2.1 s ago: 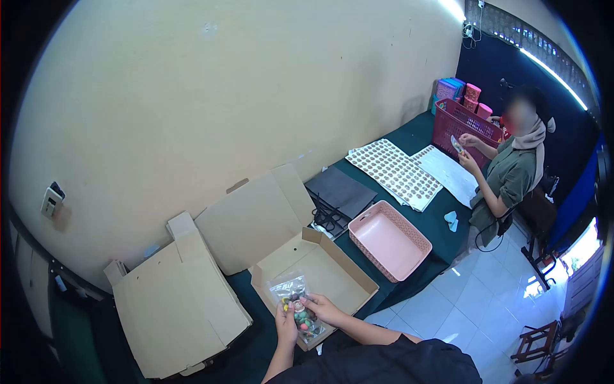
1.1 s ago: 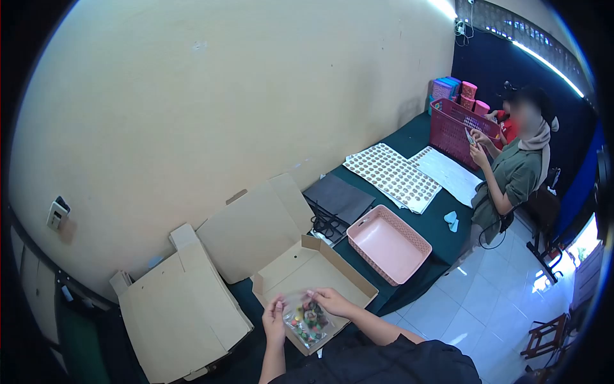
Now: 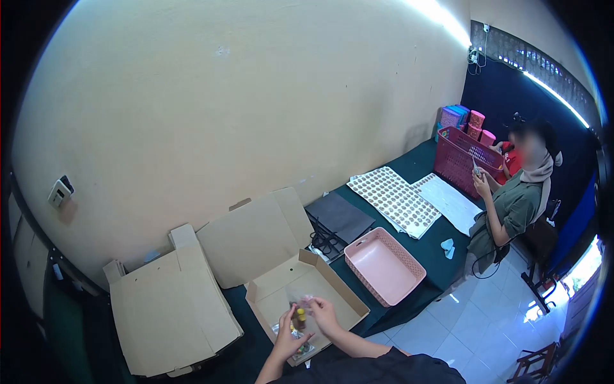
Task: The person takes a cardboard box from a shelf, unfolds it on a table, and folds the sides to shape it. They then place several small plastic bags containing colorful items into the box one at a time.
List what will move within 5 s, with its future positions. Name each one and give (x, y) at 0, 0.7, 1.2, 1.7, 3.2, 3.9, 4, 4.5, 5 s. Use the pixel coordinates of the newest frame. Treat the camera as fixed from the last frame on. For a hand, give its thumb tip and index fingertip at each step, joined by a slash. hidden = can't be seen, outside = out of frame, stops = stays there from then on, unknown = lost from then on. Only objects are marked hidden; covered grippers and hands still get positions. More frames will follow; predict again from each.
clear plastic bag of colorful items: (299, 316) (290, 321) (296, 333) (294, 314) (285, 313) (286, 312) (293, 313) (307, 325) (307, 331)
clear plastic bag of colorful items: (299, 346) (299, 346) (299, 346) (299, 346) (299, 346) (299, 346) (299, 346) (299, 346) (287, 334)
left hand: (310, 334)/(297, 312) (283, 318)/(283, 310) (287, 320)/(286, 322) (297, 317)/(292, 309) (304, 329)/(285, 307) (283, 317)/(285, 310) (292, 319)/(290, 313) (307, 339)/(293, 334) (312, 342)/(296, 336)
right hand: (309, 299)/(302, 301) (295, 310)/(289, 305) (302, 315)/(298, 317) (300, 307)/(295, 299) (307, 297)/(298, 293) (291, 307)/(287, 311) (302, 300)/(296, 307) (310, 326)/(312, 313) (310, 338)/(308, 320)

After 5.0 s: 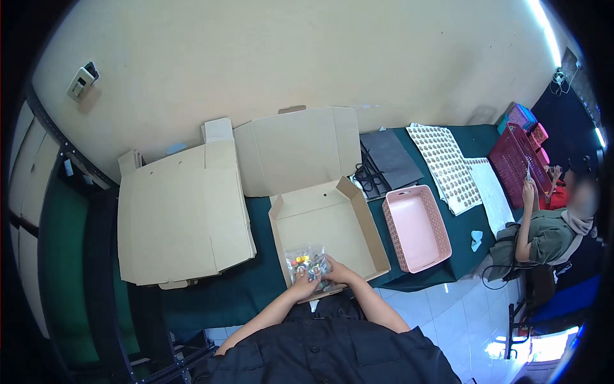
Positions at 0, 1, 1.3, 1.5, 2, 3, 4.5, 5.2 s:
clear plastic bag of colorful items: (320, 268) (326, 251) (327, 249) (338, 241) (325, 255) stops
clear plastic bag of colorful items: (300, 265) (301, 265) (302, 256) (303, 247) (304, 256) (315, 260) (311, 261) (310, 255)
left hand: (321, 281)/(306, 269) (324, 289)/(305, 263) (316, 282)/(308, 252) (311, 266)/(303, 246) (308, 271)/(306, 258) (302, 268)/(300, 258) (306, 269)/(306, 268) (311, 268)/(301, 268)
right hand: (320, 277)/(325, 256) (340, 261)/(335, 255) (342, 260)/(341, 248) (353, 253)/(356, 239) (337, 264)/(336, 250) (313, 257)/(314, 273) (307, 279)/(311, 281) (306, 278)/(306, 280)

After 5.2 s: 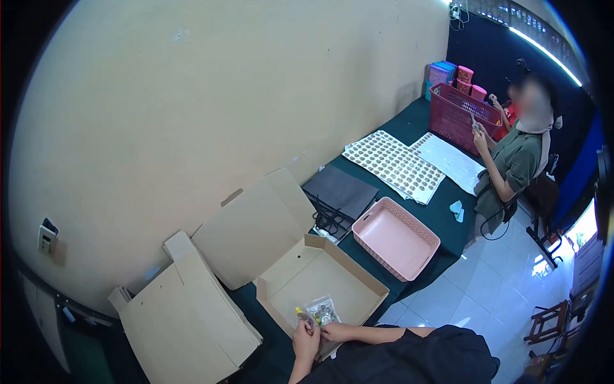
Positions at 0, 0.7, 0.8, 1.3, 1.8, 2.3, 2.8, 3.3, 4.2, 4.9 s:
clear plastic bag of colorful items: (306, 320) (307, 311) (305, 307) (310, 311) (297, 320) (312, 318) (314, 320) (320, 327) (315, 315) (312, 316)
left hand: (316, 327)/(308, 331) (313, 328)/(316, 328) (313, 326)/(318, 326) (322, 331)/(316, 321) (306, 323)/(308, 320) (309, 321)/(312, 315) (319, 326)/(312, 316) (309, 321)/(311, 321) (311, 324)/(311, 321) (332, 325)/(304, 314)
right hand: (318, 336)/(320, 337) (322, 316)/(323, 326) (323, 316)/(326, 326) (327, 318)/(334, 329) (321, 314)/(317, 311) (316, 320)/(312, 318) (315, 312)/(310, 310) (321, 311)/(321, 313) (314, 317)/(314, 312) (314, 309)/(308, 304)

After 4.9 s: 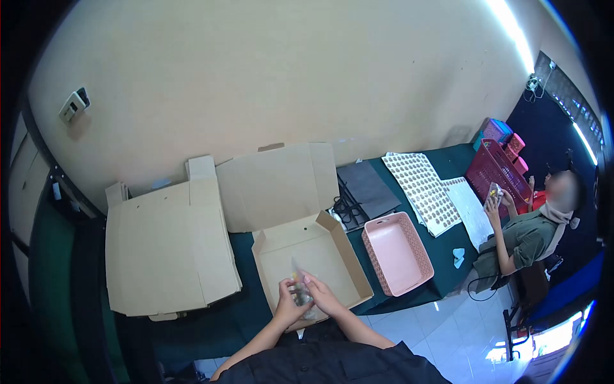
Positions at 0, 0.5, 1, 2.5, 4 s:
clear plastic bag of colorful items: (301, 294) (301, 294) (328, 279) (296, 284) (299, 293)
clear plastic bag of colorful items: (299, 285) (295, 298) (295, 294) (280, 297) (280, 297)
left hand: (313, 302)/(293, 281) (297, 297)/(291, 297) (309, 304)/(304, 286) (297, 277)/(296, 274) (301, 278)/(302, 280)
right hand: (306, 279)/(301, 273) (306, 302)/(319, 306) (334, 281)/(336, 271) (310, 277)/(307, 277) (317, 275)/(311, 277)

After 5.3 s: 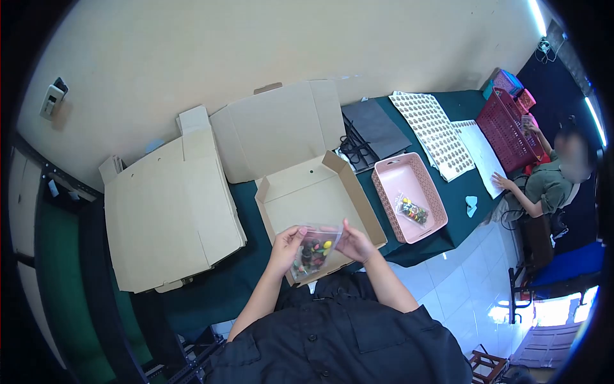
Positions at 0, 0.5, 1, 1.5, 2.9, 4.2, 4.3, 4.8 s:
clear plastic bag of colorful items: (316, 250) (322, 217) (311, 242) (313, 243) hidden hidden hidden hidden
clear plastic bag of colorful items: hidden (297, 253) (297, 251) (301, 252) (307, 279) stops
clear plastic bag of colorful items: (413, 209) (413, 209) (413, 209) (408, 207) (311, 226) (312, 234) (311, 232) (304, 229)
left hand: (306, 229)/(316, 230) (302, 238)/(296, 228) (312, 253)/(295, 246) (309, 249)/(306, 243) (305, 229)/(307, 221) (316, 244)/(305, 226) (318, 245)/(307, 225) (298, 233)/(297, 223)
right hand: (343, 222)/(322, 228) (338, 215)/(327, 224) (314, 251)/(323, 251) (412, 217)/(416, 203) (320, 226)/(312, 228) (310, 234)/(306, 228) (312, 231)/(309, 225) (315, 227)/(305, 229)

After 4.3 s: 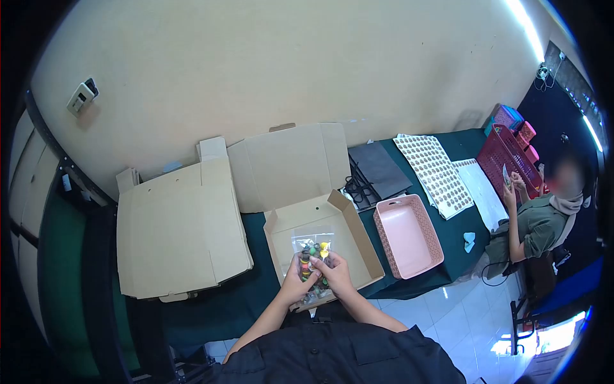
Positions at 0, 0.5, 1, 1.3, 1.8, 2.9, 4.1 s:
clear plastic bag of colorful items: (315, 259) (308, 256) (321, 268) (314, 277) (310, 255) (324, 261) (314, 256)
left hand: (319, 272)/(311, 255) (302, 261)/(302, 252) (326, 283)/(319, 262) (304, 262)/(306, 260) (308, 259)/(302, 240) (299, 257)/(305, 250) (311, 264)/(308, 250)
right hand: (315, 259)/(313, 255) (318, 256)/(309, 258) (325, 250)/(322, 249) (316, 262)/(309, 262) (323, 252)/(319, 236) (341, 244)/(334, 246) (335, 244)/(326, 235)

